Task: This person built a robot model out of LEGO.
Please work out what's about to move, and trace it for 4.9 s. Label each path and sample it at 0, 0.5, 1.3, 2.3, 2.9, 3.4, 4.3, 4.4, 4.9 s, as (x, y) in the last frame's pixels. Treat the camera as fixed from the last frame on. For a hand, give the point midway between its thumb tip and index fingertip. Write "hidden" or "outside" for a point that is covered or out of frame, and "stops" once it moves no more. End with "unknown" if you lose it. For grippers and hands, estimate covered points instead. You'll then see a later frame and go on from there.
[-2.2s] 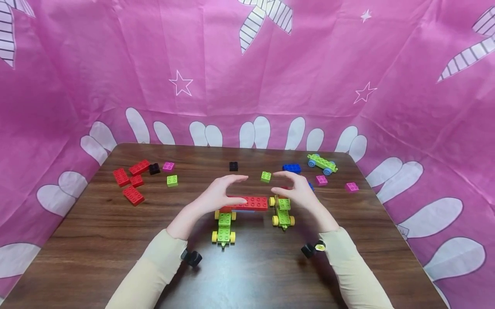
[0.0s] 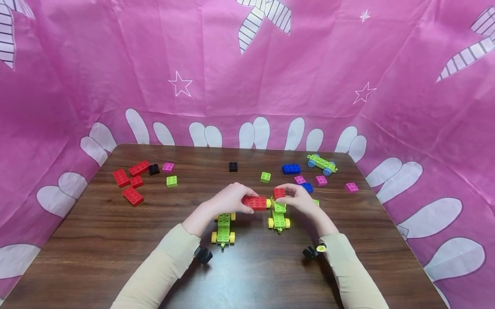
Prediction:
green LEGO car base with yellow wheels and small red brick: (278, 211) (268, 218) (261, 221) stops
right hand: (281, 196) (269, 201) (261, 205) stops

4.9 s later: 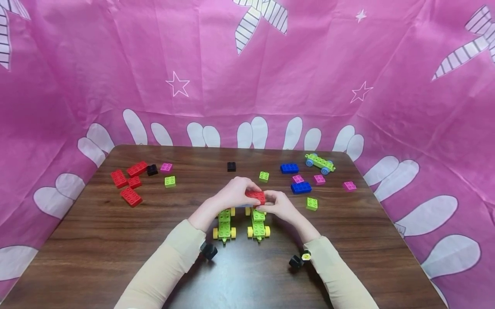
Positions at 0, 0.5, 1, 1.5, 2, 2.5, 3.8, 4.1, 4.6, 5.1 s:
left hand: (266, 200) (266, 200) (266, 200) (266, 200) (266, 200) (266, 200) (257, 190) (236, 175) (192, 161) (160, 157)
right hand: (260, 204) (260, 204) (260, 204) (260, 204) (260, 204) (260, 204) (260, 206) (259, 201) (249, 195) (241, 198)

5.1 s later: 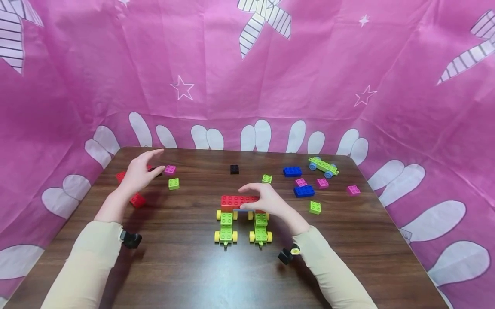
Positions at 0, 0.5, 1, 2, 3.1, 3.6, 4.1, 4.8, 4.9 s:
black square LEGO brick: (156, 171) (156, 171) (156, 171) (157, 171) (157, 173) (160, 170) (172, 162) (205, 175) (210, 181)
left hand: (165, 159) (154, 164) (157, 168) (159, 172) (160, 176) (162, 170) (176, 163) (211, 176) (215, 182)

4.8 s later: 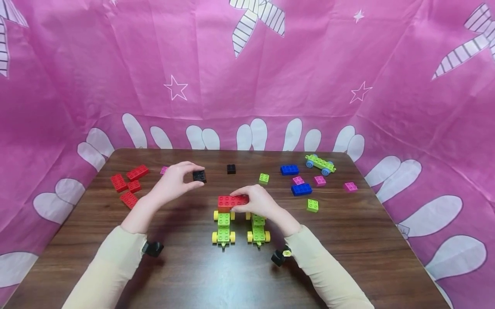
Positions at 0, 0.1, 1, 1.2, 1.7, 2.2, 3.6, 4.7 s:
black square LEGO brick: (200, 176) (204, 182) (216, 197) stops
left hand: (207, 177) (211, 182) (223, 200) stops

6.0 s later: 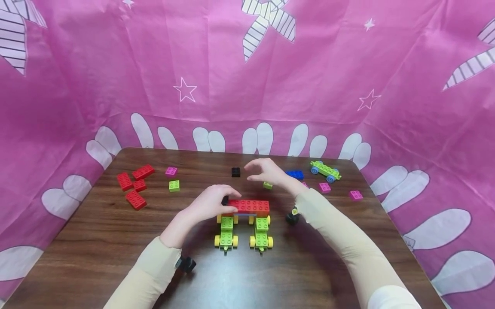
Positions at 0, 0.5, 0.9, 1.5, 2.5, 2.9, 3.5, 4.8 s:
black square LEGO brick: (236, 172) (236, 172) (236, 172) (237, 172) (241, 172) (248, 173) (260, 180) (274, 201)
left hand: (243, 206) (243, 209) (243, 209) (243, 209) (243, 209) (243, 209) (243, 209) (258, 207)
right hand: (251, 174) (246, 171) (242, 172) (240, 173) (244, 173) (251, 173) (262, 181) (277, 203)

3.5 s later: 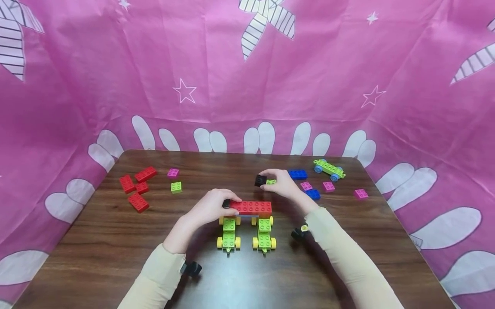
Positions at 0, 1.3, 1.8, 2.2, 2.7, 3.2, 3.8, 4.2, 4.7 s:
black square LEGO brick: (261, 180) (275, 201) stops
left hand: (245, 210) (259, 207) (266, 210) stops
right hand: (264, 181) (279, 203) (277, 205) (276, 206) stops

